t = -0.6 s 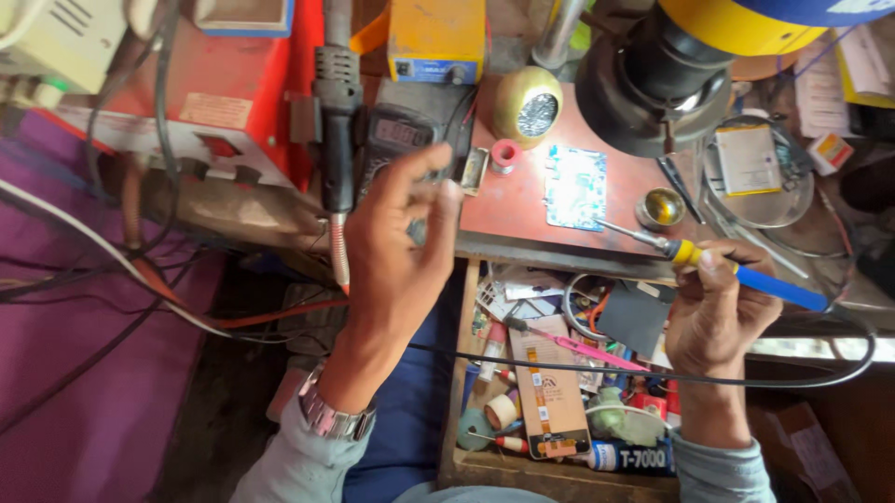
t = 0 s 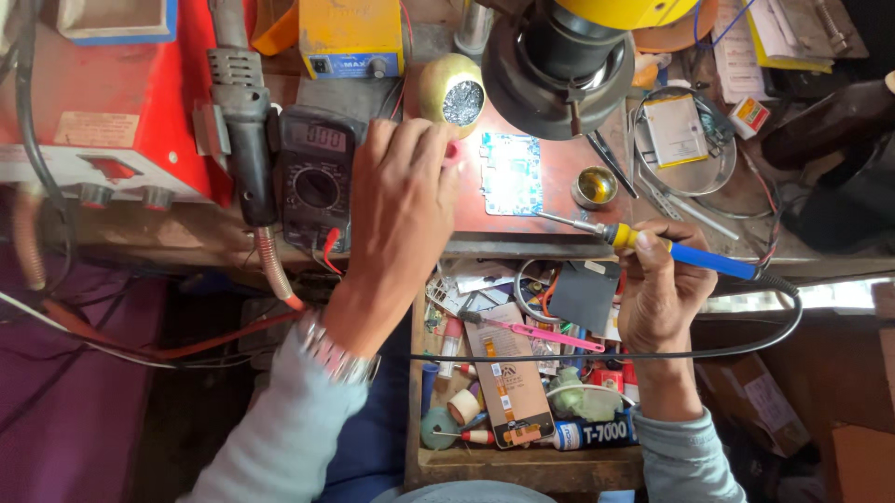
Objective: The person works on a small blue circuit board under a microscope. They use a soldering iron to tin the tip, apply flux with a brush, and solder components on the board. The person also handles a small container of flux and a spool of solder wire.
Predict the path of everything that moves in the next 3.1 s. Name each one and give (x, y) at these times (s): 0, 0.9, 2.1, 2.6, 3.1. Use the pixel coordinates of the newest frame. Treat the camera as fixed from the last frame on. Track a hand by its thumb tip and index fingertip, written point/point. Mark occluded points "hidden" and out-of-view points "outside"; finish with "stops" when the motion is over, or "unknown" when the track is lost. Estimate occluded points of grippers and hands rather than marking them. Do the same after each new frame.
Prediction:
blue and yellow soldering iron: (649, 245) (633, 231) (622, 229) stops
pink solder wire spool: (452, 151) (477, 227) (465, 210) stops
left hand: (462, 166)/(454, 137) (502, 226)/(486, 207) (494, 203)/(468, 182) stops
right hand: (648, 237)/(650, 230) (628, 226)/(627, 219) (615, 224)/(615, 216) stops

